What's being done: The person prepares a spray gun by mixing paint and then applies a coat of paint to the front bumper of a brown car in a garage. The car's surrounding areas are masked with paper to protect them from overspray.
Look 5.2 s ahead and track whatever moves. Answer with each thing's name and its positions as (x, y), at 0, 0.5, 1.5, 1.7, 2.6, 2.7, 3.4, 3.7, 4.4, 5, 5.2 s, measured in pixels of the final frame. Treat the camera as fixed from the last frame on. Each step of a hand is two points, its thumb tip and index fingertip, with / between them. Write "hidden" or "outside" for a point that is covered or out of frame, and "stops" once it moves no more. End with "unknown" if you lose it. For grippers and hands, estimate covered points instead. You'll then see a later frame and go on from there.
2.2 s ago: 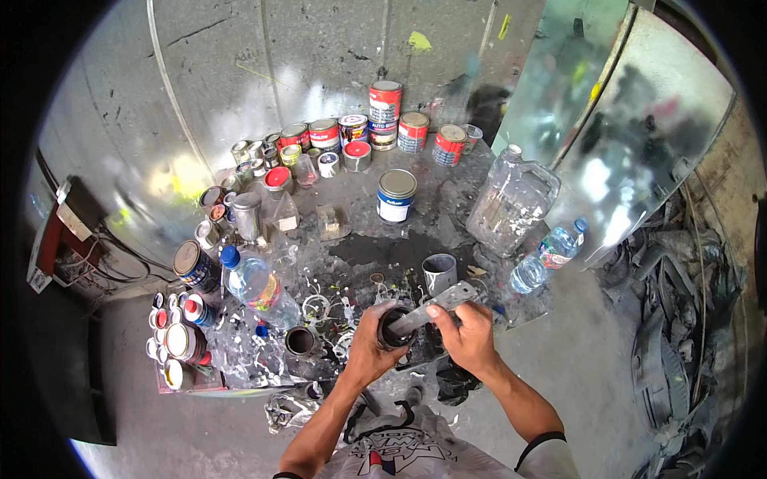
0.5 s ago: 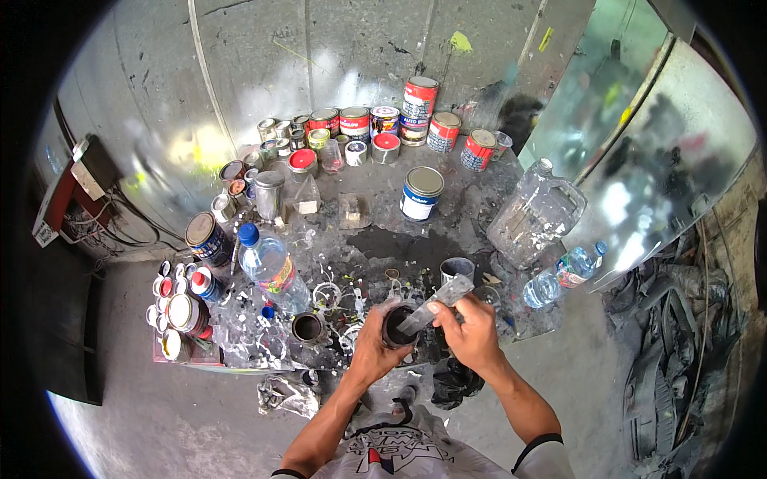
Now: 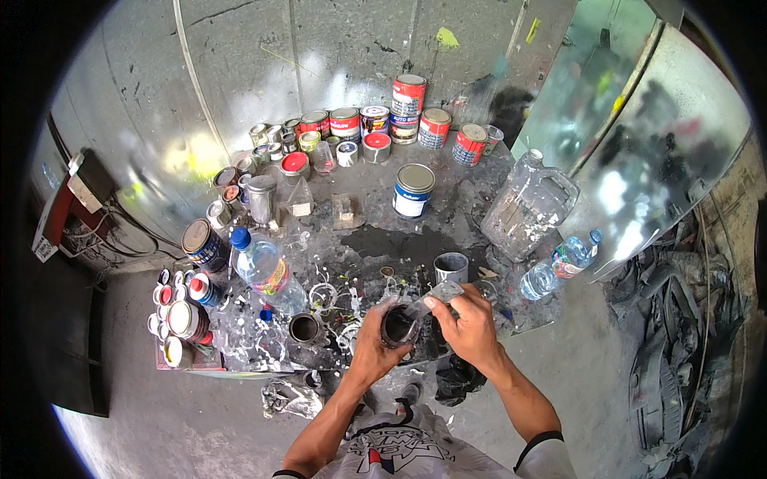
small cup of brown paint: (399, 326) (404, 316) (415, 313) (418, 311) (440, 312) (438, 313) (538, 401) (586, 415) (632, 302) (603, 198) (589, 167)
flat metal stirring stick: (430, 302) (451, 294) (476, 279) (450, 279) (508, 255) (507, 256) (597, 390) (635, 407) (659, 288) (621, 178) (602, 151)
left hand: (409, 344)/(393, 299) (415, 337)/(399, 287) (427, 332)/(410, 281) (426, 331)/(412, 281) (458, 334)/(437, 269) (453, 338)/(436, 272) (537, 419)/(550, 371) (585, 431)/(595, 397) (636, 314)/(634, 290) (611, 205)/(601, 191) (597, 173)/(586, 161)
right hand: (432, 298)/(436, 298) (460, 282)/(459, 293) (507, 259)/(504, 268) (466, 265)/(471, 272) (545, 219)/(531, 232) (531, 232)/(523, 247) (596, 394)/(601, 404) (633, 409)/(636, 414) (658, 289)/(660, 290) (621, 179)/(622, 179) (603, 152)/(603, 151)

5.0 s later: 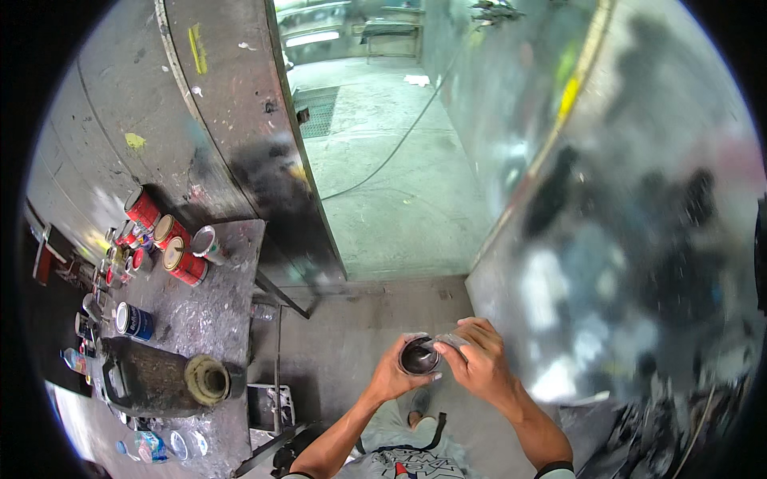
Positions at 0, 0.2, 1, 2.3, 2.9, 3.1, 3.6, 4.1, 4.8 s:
small cup of brown paint: (419, 357) (429, 269) (365, 110) (248, 68) (235, 93) (234, 95) (233, 97) stops
flat metal stirring stick: (441, 345) (445, 240) (368, 85) (251, 51) (239, 80) (238, 82) (237, 83) (235, 83) (230, 86)
left hand: (436, 376)/(425, 337) (447, 285)/(429, 254) (378, 110)/(362, 107) (255, 65)/(245, 67) (239, 92)/(232, 92) (238, 94)/(231, 94) (238, 95)/(230, 97) stops
right hand: (438, 348)/(446, 345) (444, 244)/(448, 241) (367, 84)/(371, 84) (251, 49)/(256, 50) (239, 78)/(241, 80) (239, 79)/(240, 82) (240, 76)/(240, 78) (236, 77)/(237, 80) (232, 80)/(232, 82)

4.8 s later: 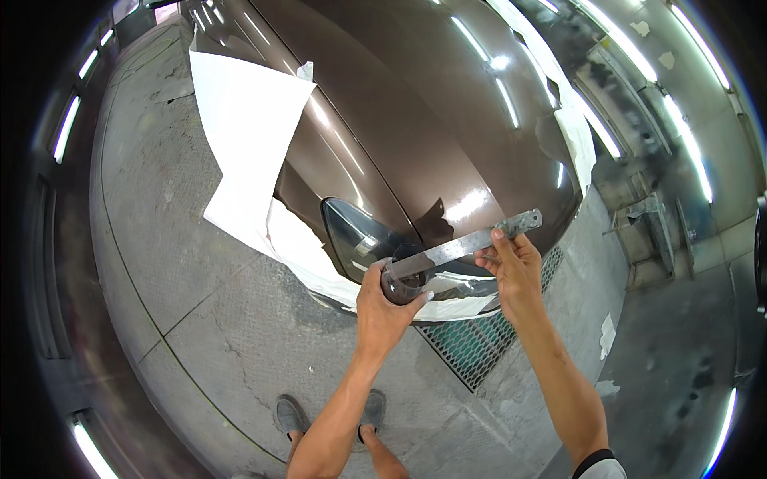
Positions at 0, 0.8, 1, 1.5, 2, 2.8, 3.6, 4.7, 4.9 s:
small cup of brown paint: (403, 283) (404, 295) (393, 289) (398, 276) (401, 279) (420, 368) outside hidden hidden
flat metal stirring stick: (465, 244) (460, 263) (456, 271) (459, 278) (466, 279) (506, 369) hidden hidden hidden
left hand: (427, 293)/(392, 265) (424, 303)/(393, 270) (410, 297)/(381, 262) (413, 289)/(381, 254) (419, 290)/(388, 254) (447, 375)/(408, 340) outside unknown
right hand: (497, 230)/(490, 235) (464, 258)/(465, 265) (465, 266)/(462, 274) (503, 284)/(505, 305) (506, 286)/(499, 294) (509, 380)/(522, 379) unknown

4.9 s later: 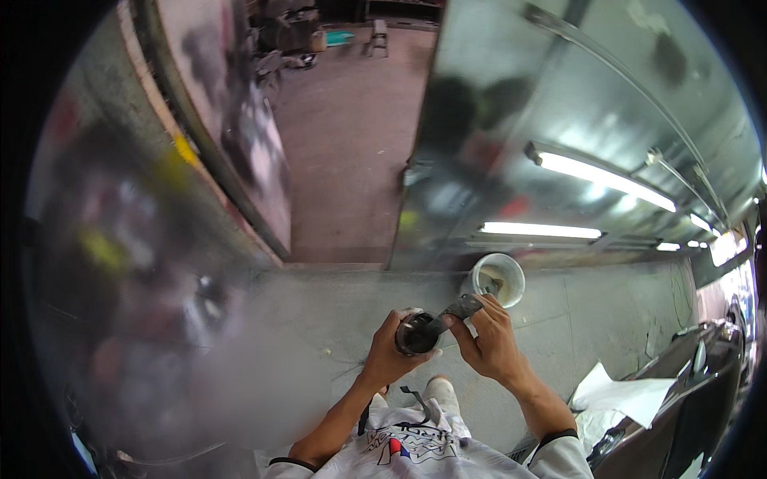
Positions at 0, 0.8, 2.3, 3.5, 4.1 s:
small cup of brown paint: (417, 334) (298, 172) (370, 65) (494, 67) (525, 72)
flat metal stirring stick: (452, 316) (297, 129) (366, 55) (506, 66) (534, 76)
metal spray gun with paint cup: hidden hidden hidden (497, 121) (499, 91)
left hand: (440, 354)/(420, 315) (318, 175)/(298, 162) (373, 73)/(370, 58) (488, 71)/(502, 66) (519, 71)/(528, 72)
right hand: (447, 323)/(450, 316) (298, 132)/(299, 128) (390, 54)/(388, 56) (488, 116)/(488, 120) (494, 86)/(497, 88)

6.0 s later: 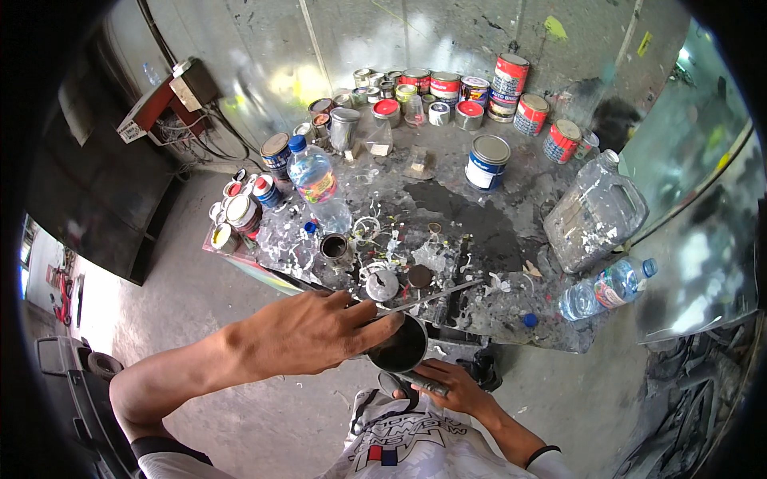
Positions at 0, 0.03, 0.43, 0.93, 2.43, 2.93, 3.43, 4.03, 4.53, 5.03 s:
small cup of brown paint: (363, 329) (364, 329) (370, 324) (432, 288) (540, 266) (537, 268) (537, 268) (537, 268) (537, 268) hidden
flat metal stirring stick: (429, 298) (430, 298) (435, 293) (457, 244) (567, 252) (561, 253) (561, 253) (561, 253) hidden hidden
metal spray gun with paint cup: (404, 363) (404, 363) (403, 359) (456, 338) (541, 356) (544, 358) (515, 369) (511, 446) (591, 450) (654, 368)
round silver spray gun lid: (381, 284) (381, 284) (381, 284) (381, 284) (381, 284) (381, 284) (380, 282) (555, 450) (640, 443) (688, 342)
left hand: (345, 341)/(393, 311) (345, 341)/(393, 311) (348, 342)/(401, 307) (428, 323)/(452, 259) (531, 284)/(543, 231) (525, 282)/(527, 234) (391, 300)/(377, 269) (521, 463)/(559, 434) (617, 458)/(638, 433) (678, 362)/(684, 340)
right hand: (418, 389)/(407, 364) (419, 388)/(407, 364) (418, 387)/(406, 360) (450, 375)/(450, 349) (518, 381)/(531, 364) (516, 384)/(529, 369) (486, 396)/(502, 379) (483, 457)/(500, 445) (577, 466)/(590, 454) (645, 380)/(650, 371)

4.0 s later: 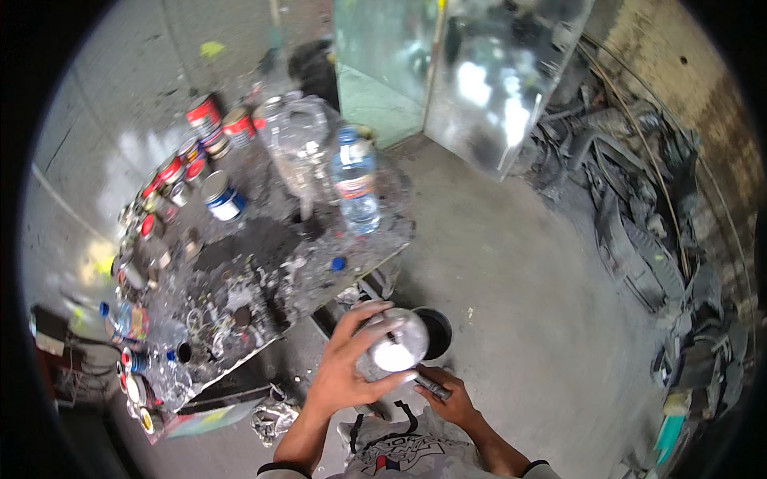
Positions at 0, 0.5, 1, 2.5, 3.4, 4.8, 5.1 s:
metal spray gun with paint cup: (430, 358) (520, 286) (510, 181) (339, 38) (222, 59) hidden (56, 218)
round silver spray gun lid: (397, 340) (544, 239) (511, 135) (324, 12) (211, 56) hidden hidden
left hand: (408, 373)/(399, 322) (544, 269)/(537, 234) (521, 155)/(508, 137) (330, 14)/(320, 15) (242, 100)/(244, 107) unknown
right hand: (419, 388)/(420, 367) (525, 308)/(522, 290) (510, 196)/(508, 186) (342, 41)/(341, 42) (231, 54)/(227, 58) (72, 205)/(72, 207) (55, 225)/(56, 227)

